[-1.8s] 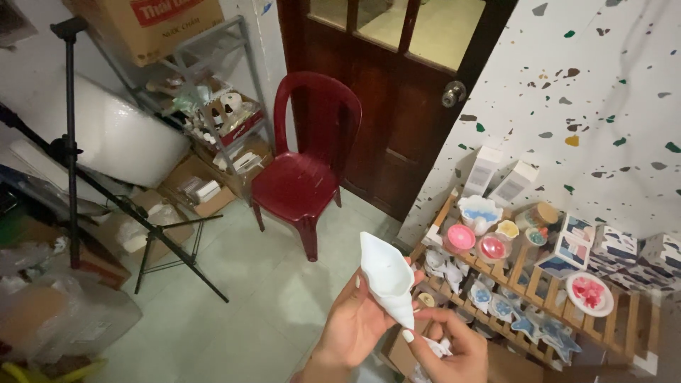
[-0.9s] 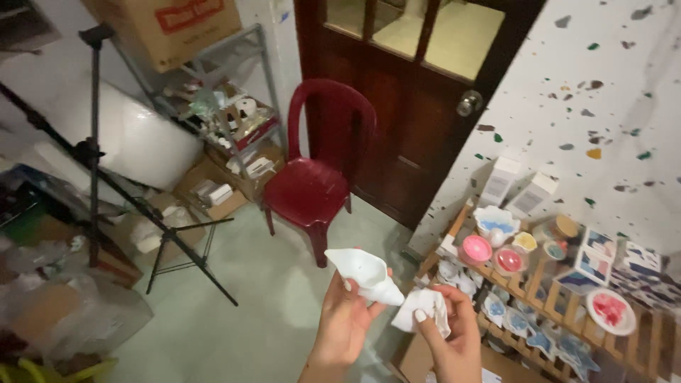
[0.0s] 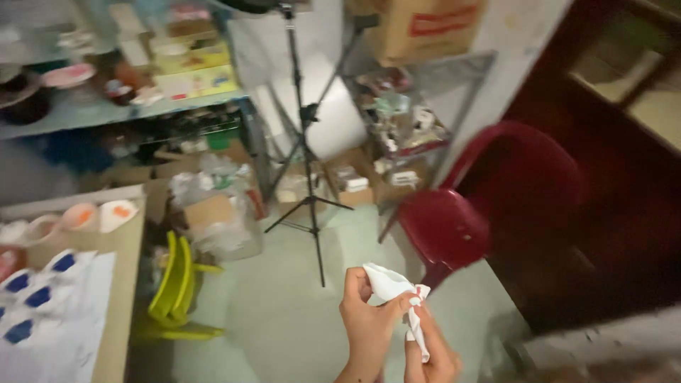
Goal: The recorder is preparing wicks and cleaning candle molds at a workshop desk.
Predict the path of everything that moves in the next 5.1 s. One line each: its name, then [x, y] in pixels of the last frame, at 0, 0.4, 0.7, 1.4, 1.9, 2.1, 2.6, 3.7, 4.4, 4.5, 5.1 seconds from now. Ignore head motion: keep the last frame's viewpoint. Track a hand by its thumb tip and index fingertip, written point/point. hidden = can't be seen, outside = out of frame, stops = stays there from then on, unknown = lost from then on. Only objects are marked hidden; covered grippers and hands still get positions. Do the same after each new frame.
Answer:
white conch shell candle mold: [388, 283] [303, 204] [241, 170] [191, 154] [203, 181] [196, 186] [171, 206] [121, 263] [132, 290] [127, 296] [148, 303]
crumpled white tissue: [418, 322] [342, 229] [291, 200] [252, 196] [241, 156] [225, 188] [151, 194] [187, 199] [49, 216] [79, 246] [120, 265]
left hand: [413, 295]/[384, 280] [327, 202]/[294, 200] [266, 162]/[226, 168] [214, 164]/[172, 167] [201, 190]/[199, 186] [204, 191]/[198, 188] [172, 212]/[170, 208] [57, 291]/[114, 237] [72, 309]/[98, 289] [74, 313]/[104, 290] [114, 313]/[112, 304]
right hand: [418, 329]/[422, 305] [342, 238]/[338, 219] [291, 206]/[280, 188] [248, 206]/[242, 200] [236, 157]/[222, 150] [229, 195]/[199, 181] [181, 186]/[162, 185] [188, 202]/[154, 194] [60, 208]/[57, 200] [82, 230]/[68, 225] [116, 254]/[98, 256]

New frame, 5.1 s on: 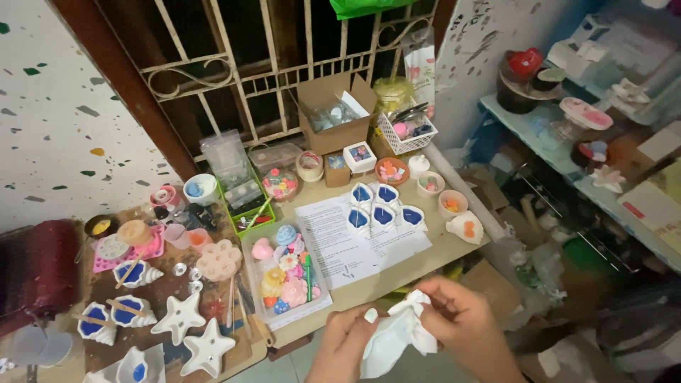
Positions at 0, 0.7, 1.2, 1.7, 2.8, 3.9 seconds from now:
white conch shell candle mold: [384, 347] [391, 366] [397, 377] [401, 381] outside [389, 363]
crumpled white tissue: [413, 321] [423, 354] [429, 365] [432, 369] [431, 374] [412, 342]
left hand: [369, 322]/[375, 310] [383, 338]/[391, 341] [388, 348]/[396, 352] [392, 355]/[399, 355] [388, 356]/[398, 357] [376, 335]/[381, 341]
right hand: [421, 313]/[415, 297] [435, 341]/[421, 328] [439, 351]/[426, 337] [446, 359]/[431, 344] [443, 361]/[430, 346] [416, 329]/[413, 324]

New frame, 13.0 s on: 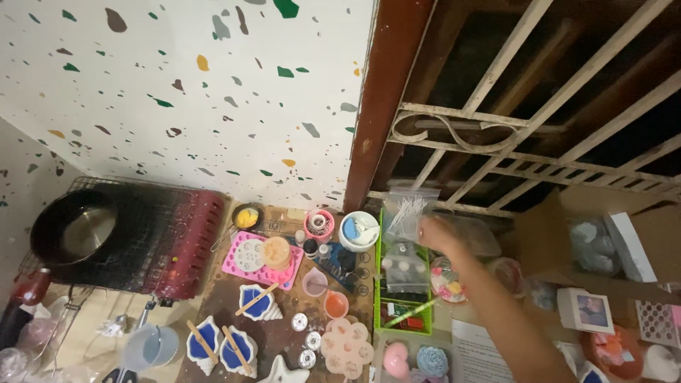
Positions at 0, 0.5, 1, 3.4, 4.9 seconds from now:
white candle wick with metal tab: hidden hidden [452, 271] outside outside
roll of white wick stickers: hidden hidden hidden [403, 376] outside
right hand: [422, 238]/[422, 234] [418, 231]/[419, 229] [462, 273]/[456, 263] outside outside

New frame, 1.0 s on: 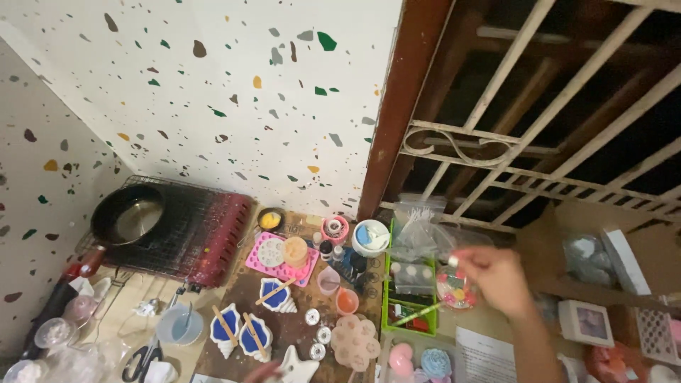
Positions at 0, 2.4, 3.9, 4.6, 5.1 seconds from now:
white candle wick with metal tab: [452, 259] outside outside outside outside
roll of white wick stickers: hidden [404, 325] outside outside outside
left hand: [294, 380]/[295, 351] [399, 337]/[403, 332] outside outside outside
right hand: [461, 260]/[456, 253] outside outside outside outside

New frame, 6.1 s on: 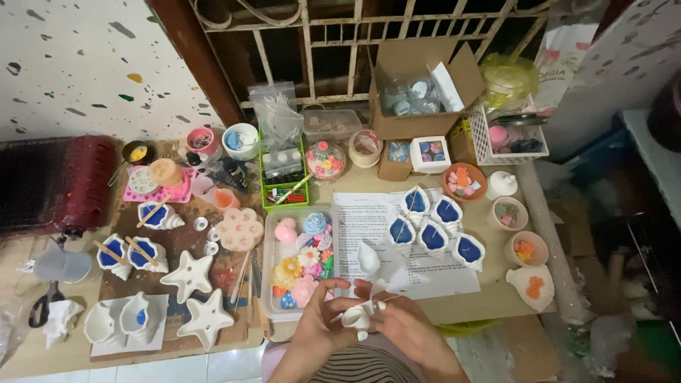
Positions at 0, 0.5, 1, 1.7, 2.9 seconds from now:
white candle wick with metal tab: [372, 302] [387, 272] [370, 256] [370, 255] [386, 255]
roll of white wick stickers: [356, 317] [274, 297] [233, 329] [239, 321] [223, 284]
left hand: [359, 335]/[347, 287] [283, 302]/[262, 282] [233, 347]/[210, 339] [239, 339]/[217, 329] [227, 285]/[225, 282]
right hand: [388, 305]/[374, 300] [381, 274]/[381, 267] [369, 263]/[368, 259] [371, 261]/[370, 258] [388, 257]/[390, 250]

